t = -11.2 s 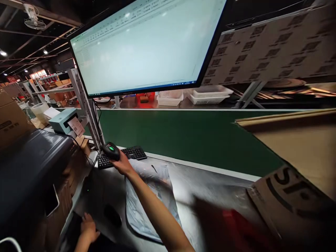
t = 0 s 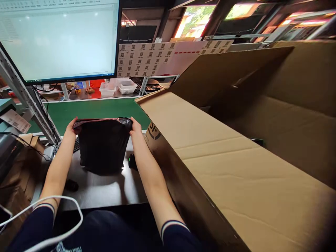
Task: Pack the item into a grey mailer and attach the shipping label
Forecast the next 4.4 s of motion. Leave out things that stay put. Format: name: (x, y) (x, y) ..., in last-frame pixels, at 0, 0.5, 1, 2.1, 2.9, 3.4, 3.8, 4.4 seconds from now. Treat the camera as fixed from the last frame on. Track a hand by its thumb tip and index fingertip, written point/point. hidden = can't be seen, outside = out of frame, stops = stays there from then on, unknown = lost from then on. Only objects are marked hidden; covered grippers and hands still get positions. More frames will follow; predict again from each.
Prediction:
dark grey poly mailer: (103, 145) (111, 171) (111, 177) (108, 176) (108, 175) (107, 176) (109, 185) (107, 176)
right hand: (130, 118)/(130, 120) (140, 175)/(140, 182) (117, 200)/(116, 201) unknown

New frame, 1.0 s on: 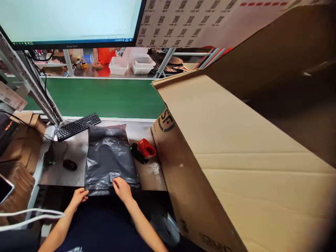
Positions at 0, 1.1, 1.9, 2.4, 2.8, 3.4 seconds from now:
dark grey poly mailer: (110, 160) (107, 159) (108, 159) (107, 160) (107, 168) (106, 160)
left hand: (90, 190)/(86, 194) (82, 193)/(80, 193) (79, 177)/(87, 172) (78, 178)/(90, 174) (79, 187)/(88, 183) (82, 153)/(82, 158)

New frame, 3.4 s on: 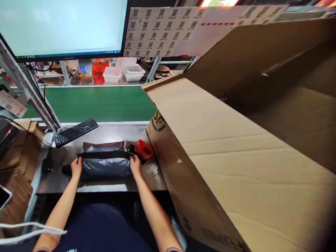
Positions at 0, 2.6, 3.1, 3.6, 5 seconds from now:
white shipping label: (13, 104) (21, 107) (18, 106) (50, 123) (105, 157)
right hand: (131, 155)/(129, 157) (16, 97)/(11, 94) (13, 95)/(13, 96) (57, 126)/(57, 127) (112, 159)/(114, 160)

